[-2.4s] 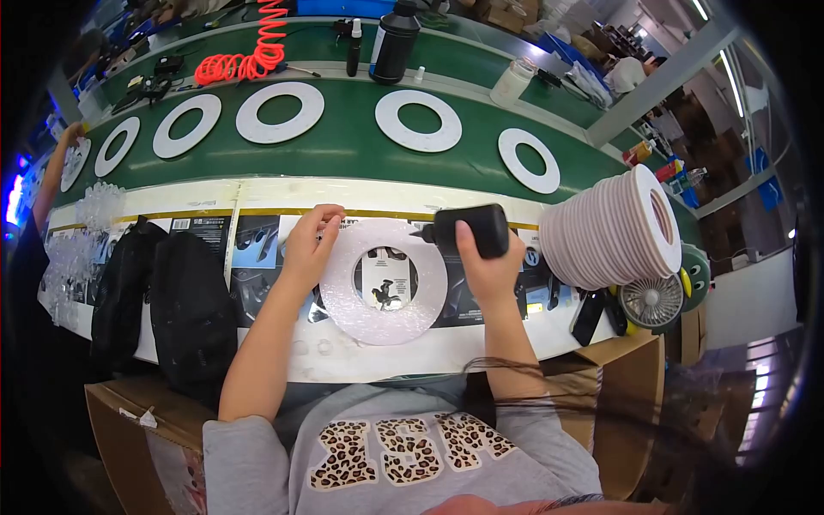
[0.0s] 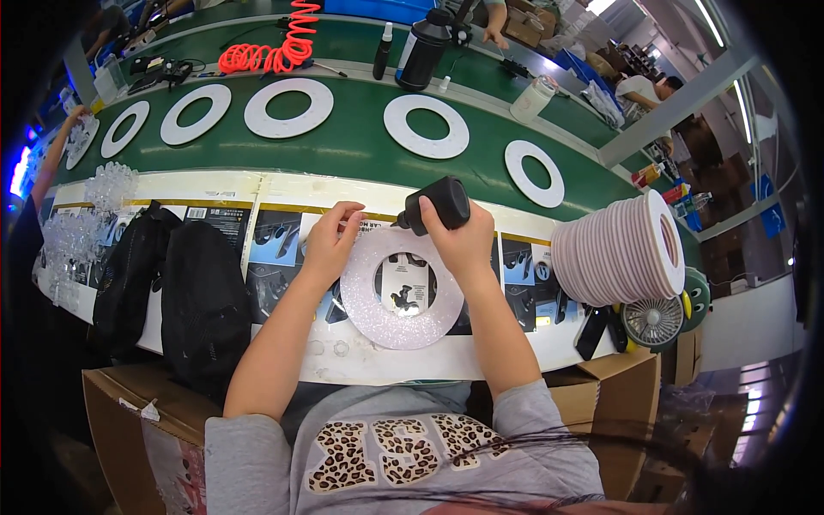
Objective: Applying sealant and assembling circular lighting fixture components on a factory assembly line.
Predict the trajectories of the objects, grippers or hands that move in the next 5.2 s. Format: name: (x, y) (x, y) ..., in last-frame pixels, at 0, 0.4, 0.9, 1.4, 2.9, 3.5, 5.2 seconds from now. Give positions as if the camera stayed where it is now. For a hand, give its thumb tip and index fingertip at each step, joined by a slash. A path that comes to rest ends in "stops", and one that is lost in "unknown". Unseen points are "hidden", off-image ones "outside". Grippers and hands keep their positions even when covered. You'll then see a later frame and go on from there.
black squeeze bottle of sealant: (435, 207) (439, 229) (440, 231) (441, 230) (461, 226) (422, 247) (416, 255)
right hand: (422, 203)/(436, 209) (427, 224)/(439, 230) (431, 225)/(439, 236) (432, 223)/(439, 234) (451, 219)/(456, 230) (411, 244)/(416, 243) (404, 255)/(409, 253)

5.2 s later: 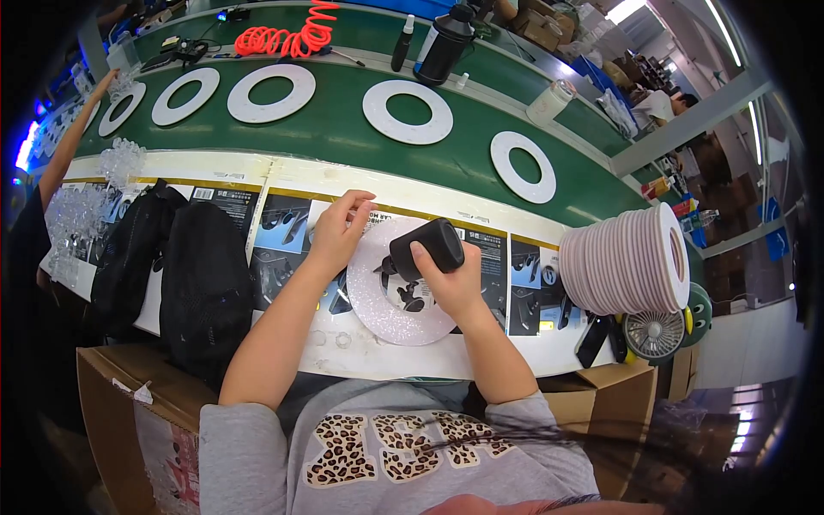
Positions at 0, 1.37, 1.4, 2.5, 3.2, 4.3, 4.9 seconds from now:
black squeeze bottle of sealant: (425, 250) (401, 238) (401, 238) (408, 225) (429, 218) (567, 234) (520, 236)
flat white ring panel: (523, 166) (523, 166) (523, 166) (523, 166) (523, 166) (495, 156) (483, 153)
right hand: (413, 249)/(418, 248) (384, 241)/(397, 242) (385, 241)/(397, 242) (394, 225)/(404, 224) (425, 211)/(423, 219) (584, 237)/(563, 230) (519, 233)/(515, 228)

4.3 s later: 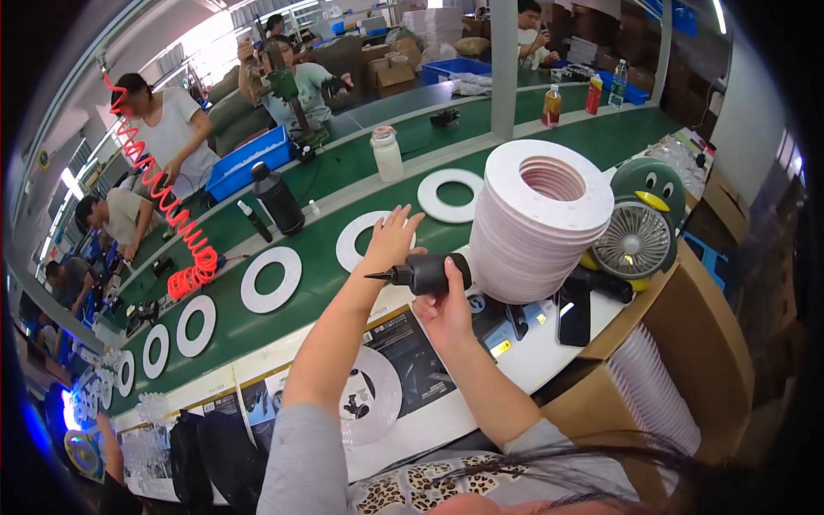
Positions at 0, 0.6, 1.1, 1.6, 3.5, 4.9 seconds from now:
black squeeze bottle of sealant: (431, 273) (382, 315) (333, 333) (331, 332) (323, 324) (300, 341)
flat white ring panel: (375, 242) (359, 251) stops
left hand: (415, 253)/(418, 216) (315, 332)/(315, 310) (335, 354)/(324, 329) (330, 351)/(319, 332) (322, 338)/(312, 327) (300, 356)/(290, 345)
right hand: (451, 259)/(425, 273) (375, 317)/(378, 311) (330, 350)/(336, 321) (330, 347)/(334, 321) unknown

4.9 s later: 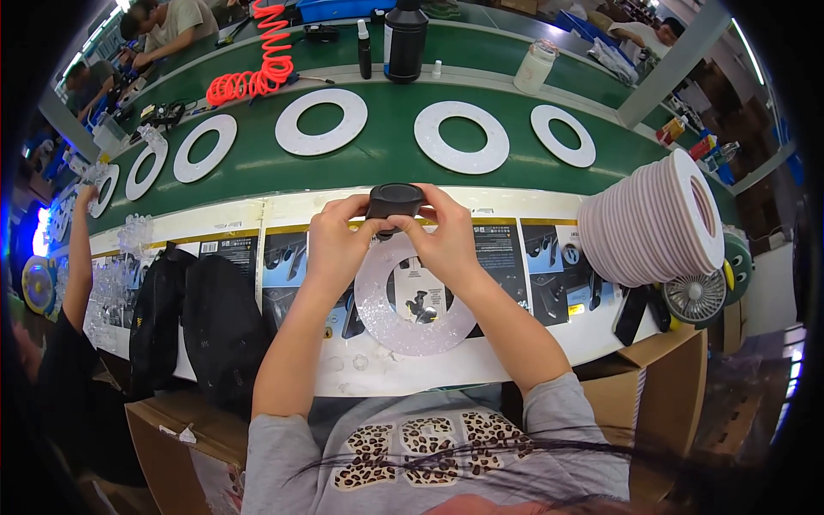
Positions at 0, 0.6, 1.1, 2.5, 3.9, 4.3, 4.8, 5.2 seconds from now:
black squeeze bottle of sealant: (394, 203) (406, 222) (406, 226) (394, 260) (364, 264) (363, 262) (364, 275) (364, 273)
left hand: (382, 221)/(374, 203) (395, 245)/(384, 221) (390, 244)/(384, 222) (380, 279)/(371, 257) (350, 282)/(341, 262) (350, 282)/(342, 261) (355, 296)/(342, 275) (354, 293)/(343, 274)
right hand: (394, 216)/(402, 190) (405, 239)/(414, 210) (406, 240)/(414, 211) (393, 278)/(401, 246) (365, 278)/(371, 250) (364, 279)/(372, 250) (368, 293)/(374, 262) unknown

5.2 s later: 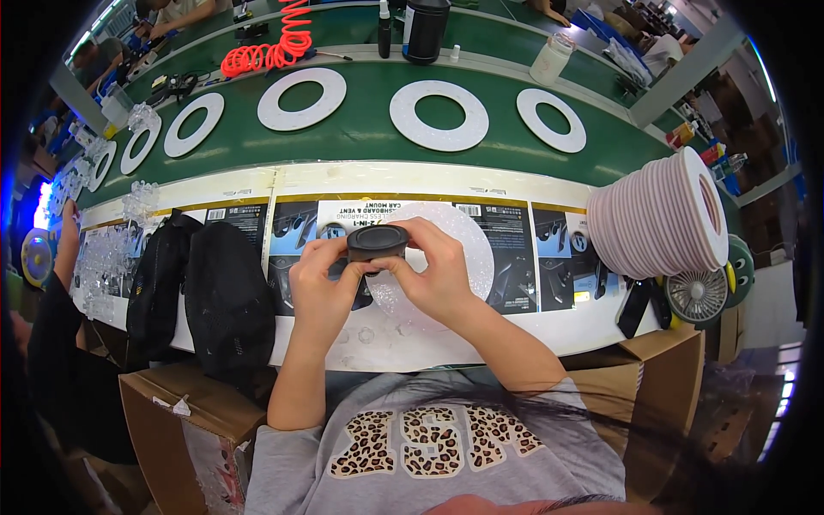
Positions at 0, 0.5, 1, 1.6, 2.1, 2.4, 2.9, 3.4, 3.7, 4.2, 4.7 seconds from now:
black squeeze bottle of sealant: (377, 243) (386, 244) (404, 247) (404, 247) (428, 272) (430, 274) (436, 277) (447, 285) (445, 284) (446, 290) (435, 302)
left hand: (365, 263)/(356, 243) (374, 265)/(361, 242) (388, 264)/(379, 244) (389, 266)/(379, 245) (412, 291)/(403, 266) (409, 286)/(402, 270) (416, 296)/(409, 272) (429, 300)/(425, 279) (429, 299)/(425, 278) (428, 309)/(423, 283) (416, 316)/(410, 301)

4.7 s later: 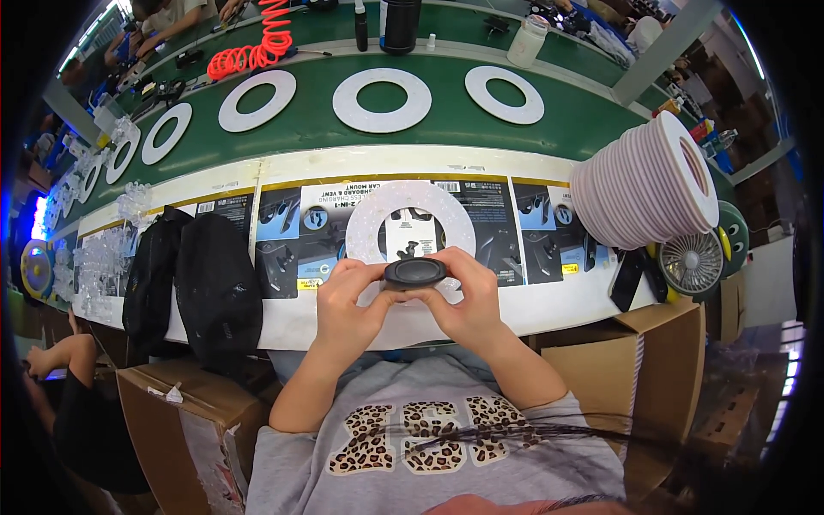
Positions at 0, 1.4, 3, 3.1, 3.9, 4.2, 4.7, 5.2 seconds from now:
black squeeze bottle of sealant: (415, 274) (399, 268) (394, 150) (393, 150) (405, 157) (401, 163) (424, 153) (439, 156)
left hand: (397, 289)/(389, 273) (381, 285)/(374, 263) (305, 168)/(306, 163) stops

